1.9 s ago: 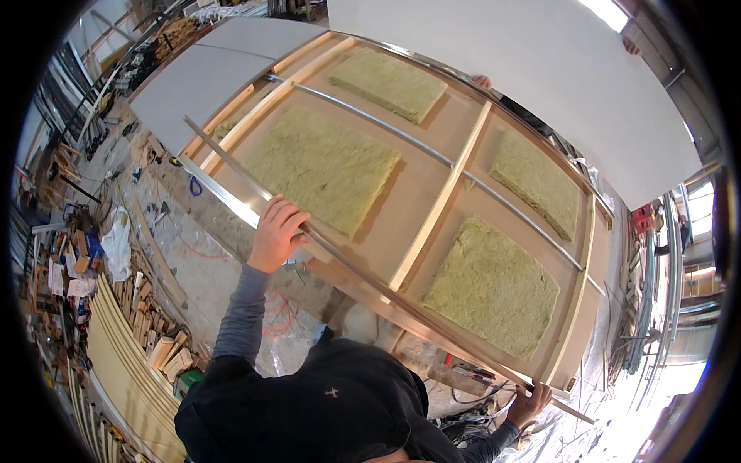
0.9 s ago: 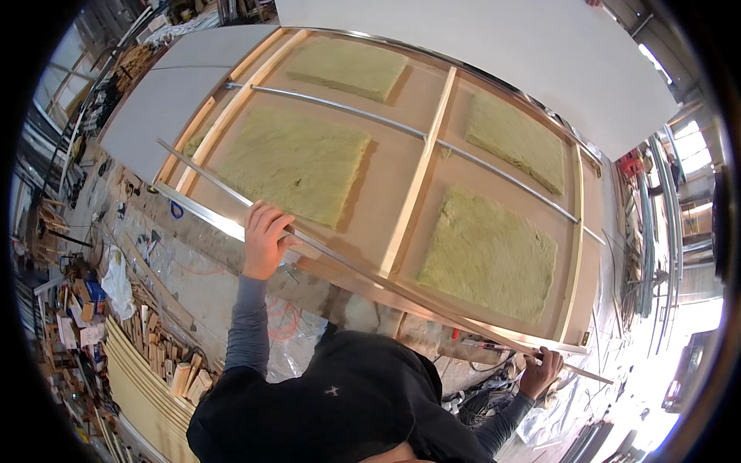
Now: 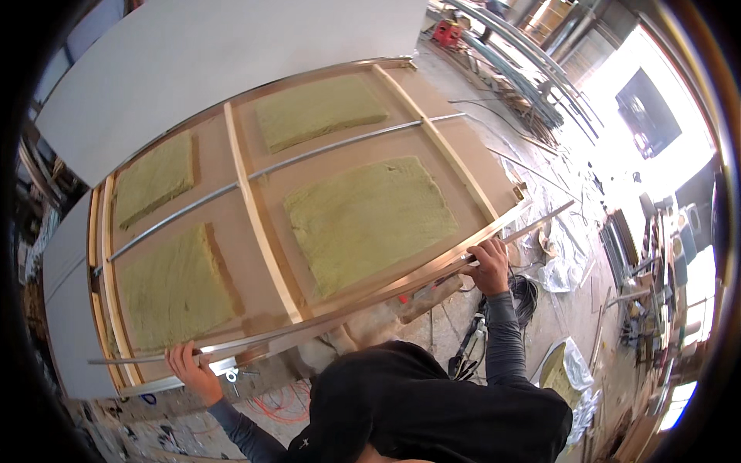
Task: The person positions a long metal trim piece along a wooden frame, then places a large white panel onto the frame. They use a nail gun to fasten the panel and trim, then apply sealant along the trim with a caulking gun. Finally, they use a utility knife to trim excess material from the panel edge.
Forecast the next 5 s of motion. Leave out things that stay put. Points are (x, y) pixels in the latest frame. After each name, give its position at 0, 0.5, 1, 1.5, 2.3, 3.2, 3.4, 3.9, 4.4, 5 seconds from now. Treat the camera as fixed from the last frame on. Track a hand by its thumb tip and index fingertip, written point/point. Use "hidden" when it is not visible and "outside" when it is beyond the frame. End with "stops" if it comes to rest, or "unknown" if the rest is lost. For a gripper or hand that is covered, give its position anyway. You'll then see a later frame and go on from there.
long thin metal trim strip: (324, 321) (322, 319) (325, 320) (325, 320) (292, 337) (283, 321) (279, 314) (277, 308) (280, 280) (265, 258)
left hand: (208, 352)/(188, 346) (207, 351)/(187, 344) (210, 353)/(191, 347) (210, 353)/(192, 347) (219, 358)/(196, 350) (225, 342)/(204, 336) (220, 337)/(201, 331) (224, 329)/(203, 323) (248, 300)/(226, 292) (227, 275)/(210, 269)
right hand: (457, 271)/(472, 251) (456, 272)/(470, 253) (457, 272)/(471, 253) (457, 274)/(471, 255) (464, 264)/(471, 253) (472, 254)/(478, 245) (472, 248)/(477, 240) (469, 242)/(471, 233) (416, 245)/(416, 233) (372, 224)/(374, 219)

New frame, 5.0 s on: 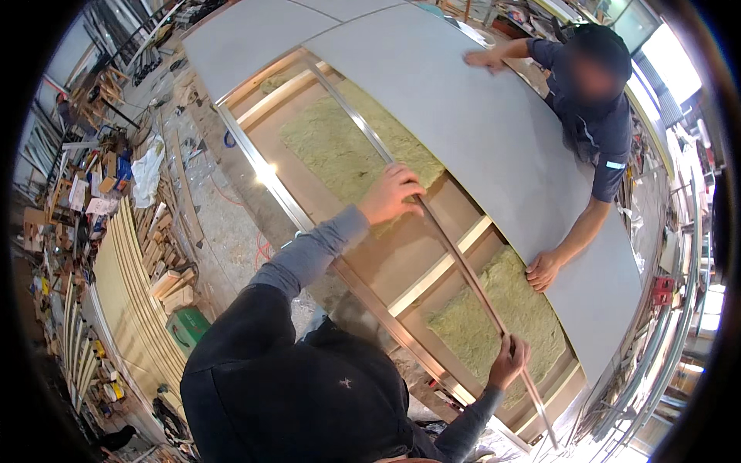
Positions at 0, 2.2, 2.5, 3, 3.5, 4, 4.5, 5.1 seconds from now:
long thin metal trim strip: (452, 249) (442, 191) (414, 161) (393, 151) (388, 144) (382, 143) (379, 141) (388, 142)
left hand: (421, 213)/(421, 193) (312, 100)/(315, 102) (278, 74)/(280, 78) (285, 71)/(286, 73) (280, 68)/(281, 70) stops
right hand: (506, 340)/(511, 340) (514, 256)/(520, 254) (525, 263)/(531, 265) (526, 269)/(534, 269) (516, 260)/(522, 265) (514, 258)/(521, 263) (514, 259)/(520, 264) (520, 261)/(527, 267)

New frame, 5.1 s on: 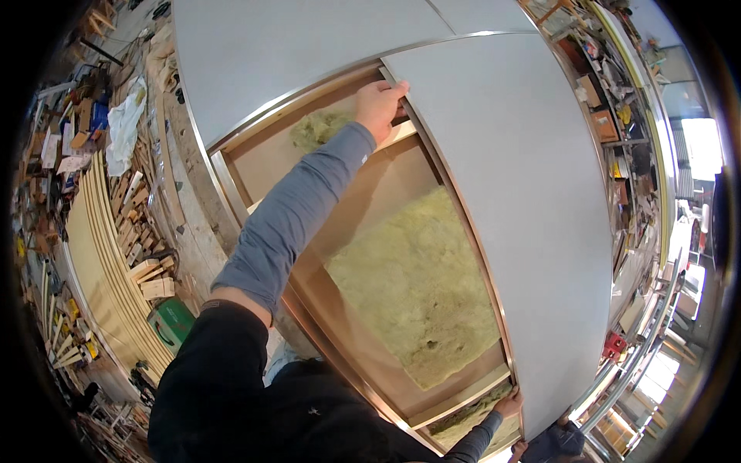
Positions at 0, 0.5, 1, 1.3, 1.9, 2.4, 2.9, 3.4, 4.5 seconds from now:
long thin metal trim strip: (475, 237) (475, 236) (473, 237) (473, 238) (470, 238) (497, 306) (489, 373) stops
left hand: (405, 84)/(406, 88) (404, 82)/(404, 88) (403, 80)/(402, 86) (404, 83)/(404, 88) (402, 81)/(401, 85) (386, 68)/(388, 67) (220, 290)/(220, 253) (201, 373)/(199, 369) (179, 307)/(179, 306)
right hand: (517, 386)/(518, 388) (517, 387)/(518, 390) (516, 389)/(518, 391) (516, 389)/(517, 391) (518, 388)/(518, 389) (516, 385)/(518, 386) (380, 442)/(389, 439) (300, 372)/(310, 364) (367, 310)/(375, 312)

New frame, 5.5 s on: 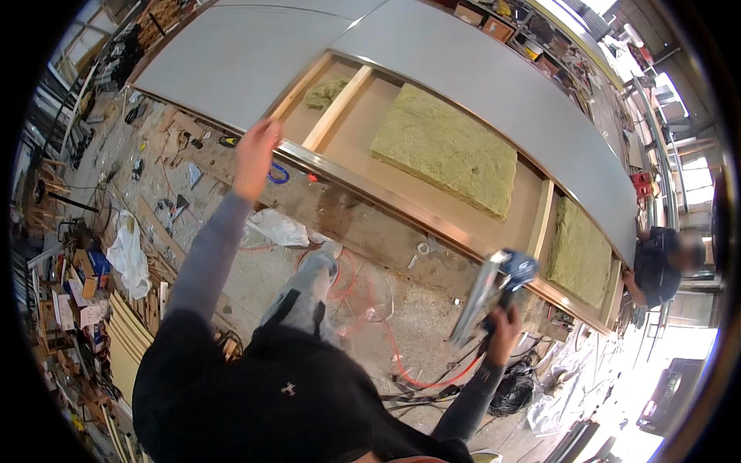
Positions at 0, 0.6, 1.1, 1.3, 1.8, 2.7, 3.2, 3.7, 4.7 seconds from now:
long thin metal trim strip: (509, 144) (485, 139) (491, 155) (496, 155) (503, 158) (508, 164) (506, 133) (491, 180) (527, 168)
blue pneumatic nail gun: (498, 289) (521, 237) (501, 154) (501, 154) (501, 154) (501, 154) (501, 154) (501, 154) (522, 223)
left hand: (273, 125)/(277, 122) (349, 63)/(349, 67) (355, 59)/(355, 67) (353, 59)/(354, 66) (352, 57)/(353, 64) (352, 57)/(353, 62) (327, 61)/(327, 73) (316, 66)/(320, 69) (352, 63)/(354, 67)
right hand: (500, 309)/(498, 310) (525, 254)/(537, 256) (419, 93)/(419, 83) (418, 94)/(417, 83) (418, 95)/(419, 85) (427, 100)/(429, 87) (547, 191)/(543, 190) (523, 181)/(526, 179) (523, 275)/(525, 281)

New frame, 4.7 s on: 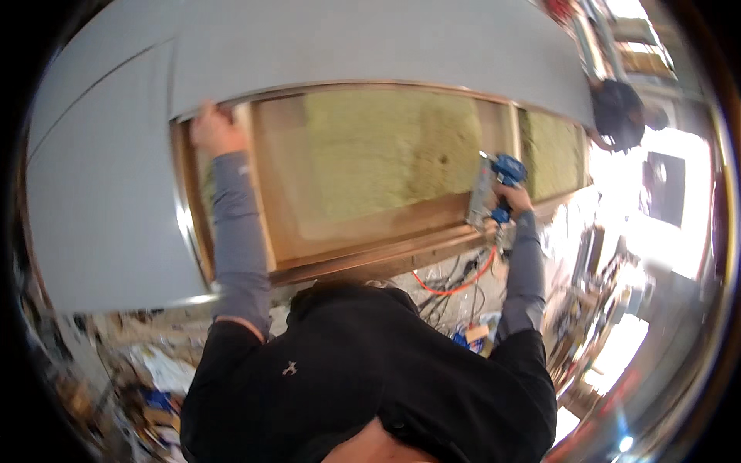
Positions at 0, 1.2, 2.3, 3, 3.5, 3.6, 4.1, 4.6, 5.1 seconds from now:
long thin metal trim strip: (469, 93) (330, 84) (358, 73) (351, 74) (335, 76) (336, 79) (316, 77) stops
blue pneumatic nail gun: (498, 189) (214, 156) (229, 137) (217, 128) (206, 127) (200, 128) (188, 127) (203, 122) (199, 124)
left hand: (206, 98)/(211, 100) (236, 88)/(240, 101) (230, 87)/(233, 99) (229, 90)/(233, 108) stops
right hand: (498, 187)/(502, 191) (355, 142)/(349, 130) (364, 145)/(360, 134) (363, 146)/(362, 135) (357, 144)/(356, 132) stops

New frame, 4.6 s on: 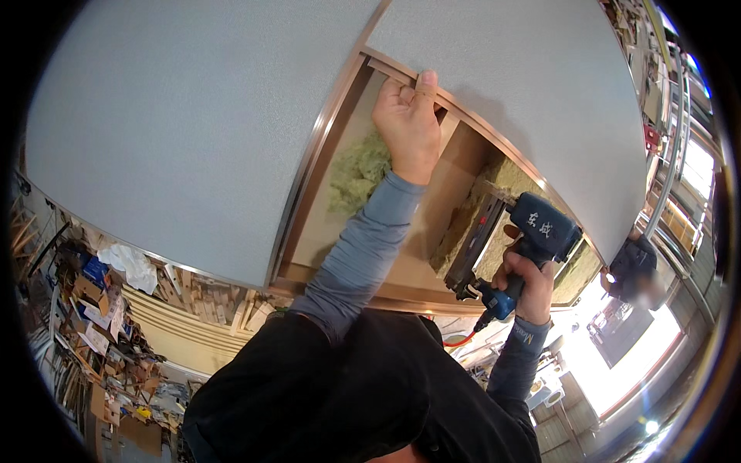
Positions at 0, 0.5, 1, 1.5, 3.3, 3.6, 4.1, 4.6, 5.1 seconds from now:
long thin metal trim strip: (546, 189) (550, 191) (549, 189) (581, 224) (559, 218) (560, 219) (563, 219) stops
blue pneumatic nail gun: (520, 245) (520, 245) (518, 246) (517, 231) (508, 195) stops
left hand: (428, 74)/(418, 101) (434, 77)/(422, 100) (435, 75)/(422, 97) (423, 73)/(416, 77) (431, 79)/(428, 91) (429, 78)/(425, 91) stops
right hand: (514, 257)/(509, 230) (514, 257)/(508, 229) (512, 257)/(507, 232) (510, 238)/(503, 219) (489, 195)/(487, 179) stops

